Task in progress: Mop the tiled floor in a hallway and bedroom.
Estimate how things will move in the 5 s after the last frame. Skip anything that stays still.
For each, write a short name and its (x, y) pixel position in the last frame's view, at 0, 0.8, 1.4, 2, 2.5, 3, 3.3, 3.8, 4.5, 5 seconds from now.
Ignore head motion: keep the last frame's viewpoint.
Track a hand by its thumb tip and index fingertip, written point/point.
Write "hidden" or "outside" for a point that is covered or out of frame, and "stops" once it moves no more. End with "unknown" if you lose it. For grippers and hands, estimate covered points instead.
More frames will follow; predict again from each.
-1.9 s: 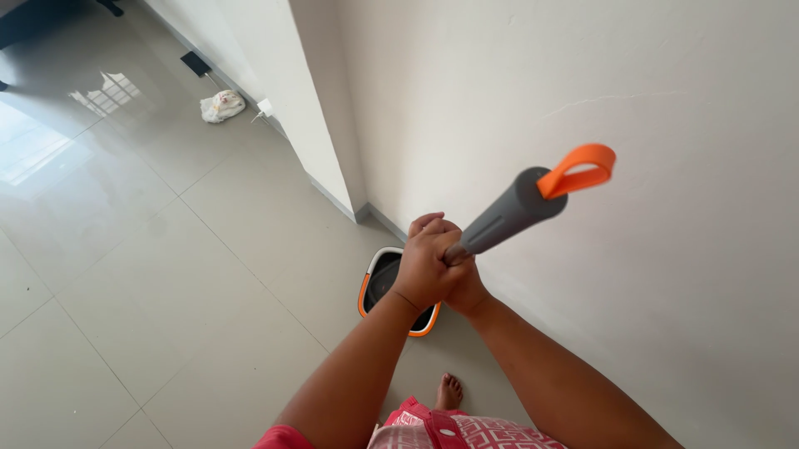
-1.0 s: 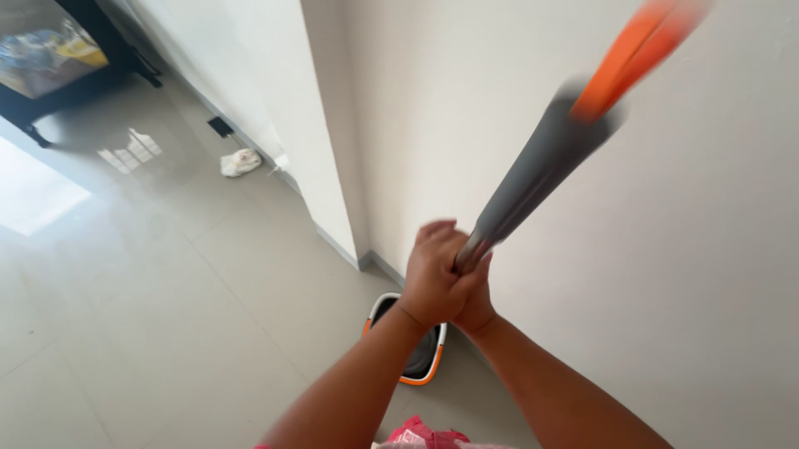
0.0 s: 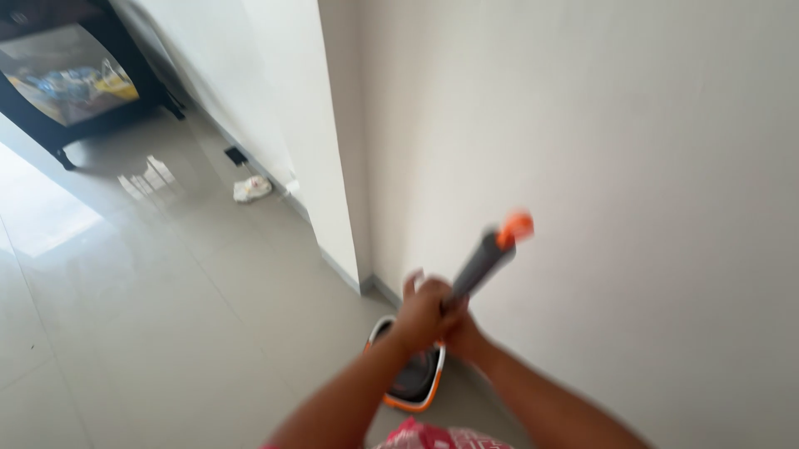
gray spin mop with orange loop: (454, 298) (472, 228) (441, 316) (467, 297) (284, 327) (94, 430) outside outside hidden hidden
left hand: (464, 302)/(453, 306) (494, 226)/(482, 230) (457, 329)/(451, 329) (469, 362)/(420, 315) (394, 361)/(377, 331) outside outside outside unknown
right hand: (425, 308)/(421, 295) (437, 292)/(433, 301) (423, 329)/(418, 326) (451, 316)/(450, 280) (266, 384)/(266, 323) outside outside unknown

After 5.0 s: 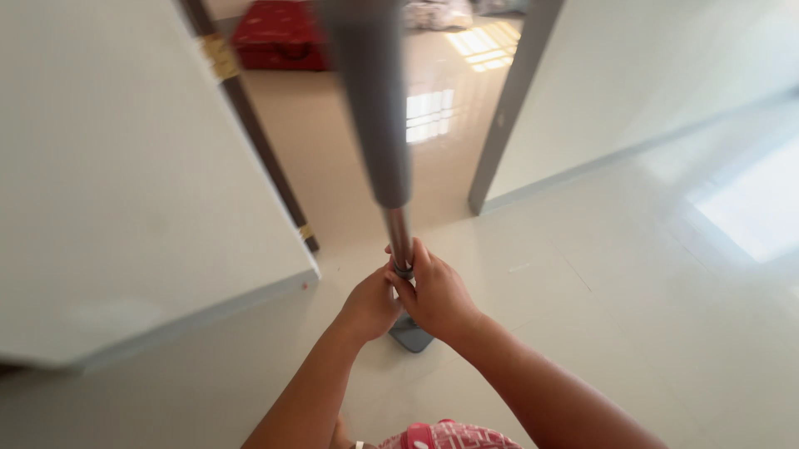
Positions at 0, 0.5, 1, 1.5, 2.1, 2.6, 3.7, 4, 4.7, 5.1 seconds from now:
gray spin mop with orange loop: (402, 259) (384, 188) (306, 140) (302, 98) (327, 43) (308, 21) outside outside outside outside
left hand: (409, 292)/(412, 276) (372, 164)/(391, 95) (273, 83)/(279, 105) (314, 40)/(294, 37) (348, 21)/(336, 14) (325, 34)/(321, 26) outside outside outside (372, 1)/outside
right hand: (392, 270)/(396, 248) (400, 228)/(407, 205) (348, 206)/(361, 187) (325, 120)/(325, 108) (328, 81)/(322, 75) (315, 65)/(308, 61) (285, 36)/(286, 33) (261, 46)/(263, 45) (288, 35)/(302, 37) (360, 25)/(366, 24)

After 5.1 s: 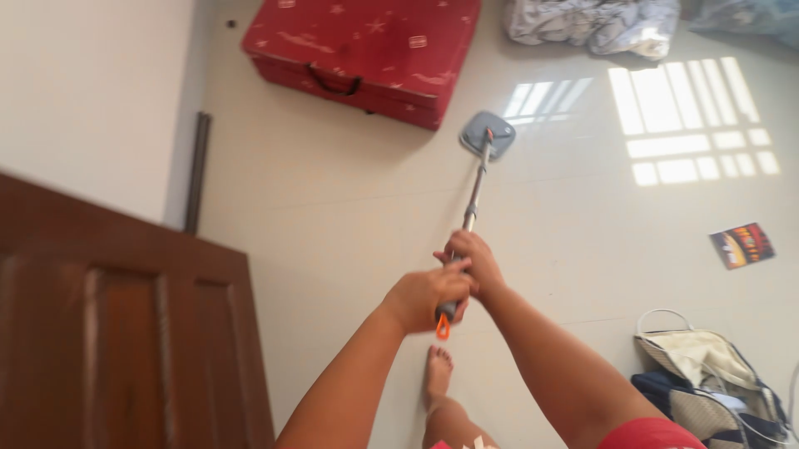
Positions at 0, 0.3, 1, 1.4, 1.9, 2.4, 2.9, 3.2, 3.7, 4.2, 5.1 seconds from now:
gray spin mop with orange loop: (471, 215) (484, 163) outside outside (561, 265) (583, 123) (548, 184) (447, 350) (396, 431) (614, 166) (577, 122)
left hand: (462, 300)/(466, 296) (485, 225)/(479, 224) outside outside (561, 364)/(555, 359) (583, 174)/(577, 167) (537, 298)/(511, 266) outside outside (626, 241)/(593, 243) (586, 163)/(545, 190)
right hand: (439, 254)/(452, 258) (459, 215)/(461, 199) outside outside (525, 289)/(533, 295) (559, 222)/(582, 184) (504, 242)/(512, 195) (384, 374)/(402, 375) (343, 419)/(364, 413) (564, 195)/(577, 205) (523, 165)/(531, 171)

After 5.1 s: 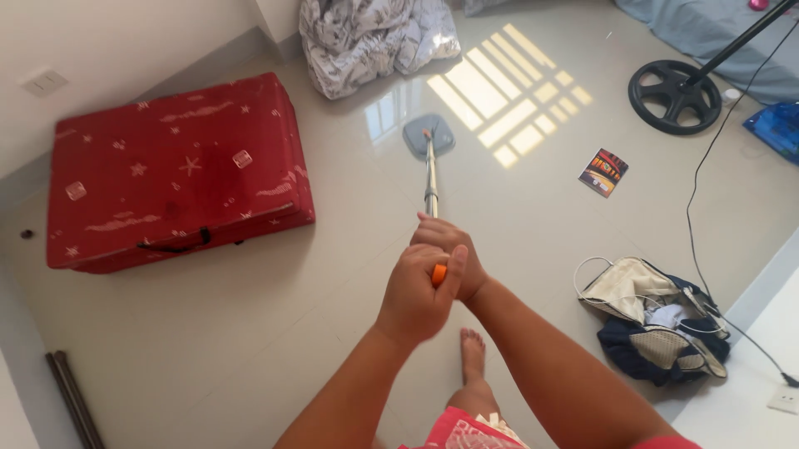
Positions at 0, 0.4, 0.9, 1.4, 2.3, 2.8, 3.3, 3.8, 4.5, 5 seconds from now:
gray spin mop with orange loop: (432, 200) (349, 326) (376, 99) (382, 60) (316, 178) (485, 70) (519, 29) (444, 48) (476, 81) (587, 31)
left hand: (463, 251)/(444, 285) (384, 403)/(372, 426) (387, 140)/(379, 164) (383, 90)/(376, 115) (265, 192)/(255, 226) (489, 120)/(466, 136) (525, 86)/(501, 102) (413, 75)/(386, 104) (461, 132)/(438, 150) (568, 97)/(546, 106)
right hand: (410, 254)/(420, 254) (334, 363)/(356, 365) (363, 153)/(368, 151) (366, 121)/(372, 116) (292, 214)/(302, 213) (453, 114)/(459, 121) (493, 76)/(488, 76) (383, 106)/(398, 102) (432, 115)/(440, 130) (539, 75)/(550, 74)

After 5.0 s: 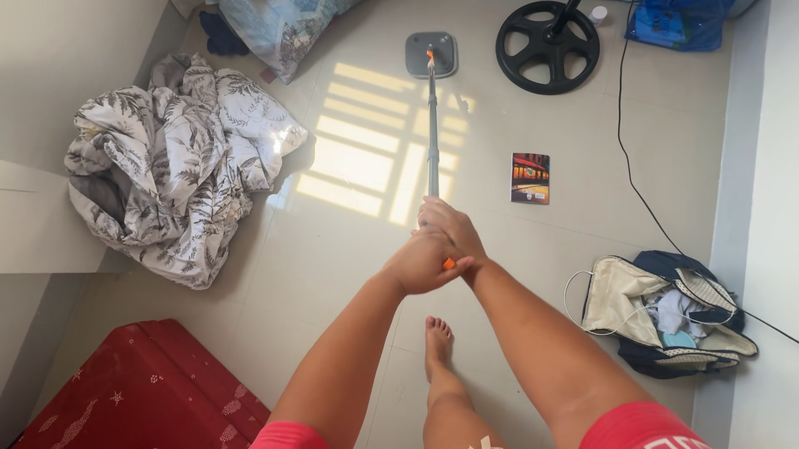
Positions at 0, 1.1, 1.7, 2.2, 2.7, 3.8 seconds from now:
gray spin mop with orange loop: (433, 156) outside (688, 423) (659, 239) outside (566, 232)
left hand: (470, 262)/(450, 274) outside outside (651, 333)/(622, 353) outside (638, 354)/(606, 370)
right hand: (415, 232)/(426, 224) outside outside/(581, 446) (597, 307)/(613, 309) outside (534, 324)/(551, 308)

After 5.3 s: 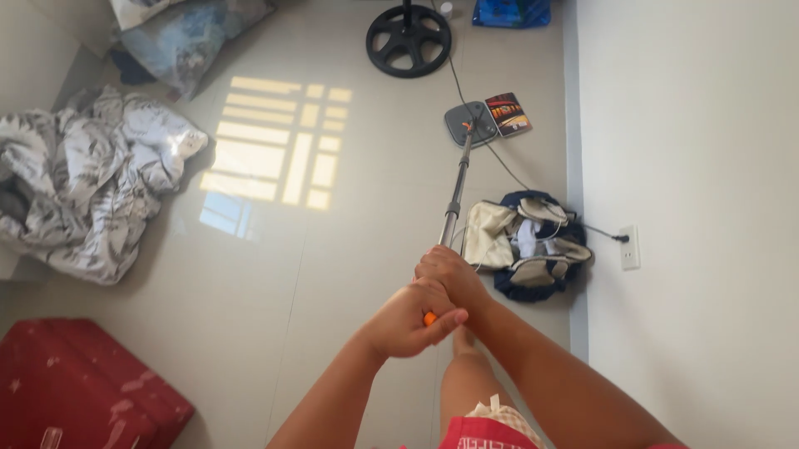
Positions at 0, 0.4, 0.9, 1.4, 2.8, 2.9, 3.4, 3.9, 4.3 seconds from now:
gray spin mop with orange loop: (453, 210) (485, 101) (460, 228) (478, 372) (510, 323) (494, 379) outside outside outside
left hand: (462, 317)/(436, 333) (504, 163)/(481, 184) (466, 313)/(445, 340) outside (506, 432)/outside outside outside outside outside
right hand: (415, 282)/(431, 284) (465, 160)/(468, 158) (429, 298)/(441, 297) (415, 447)/(435, 442) (452, 389)/(469, 388) (431, 441)/(447, 434) outside outside outside

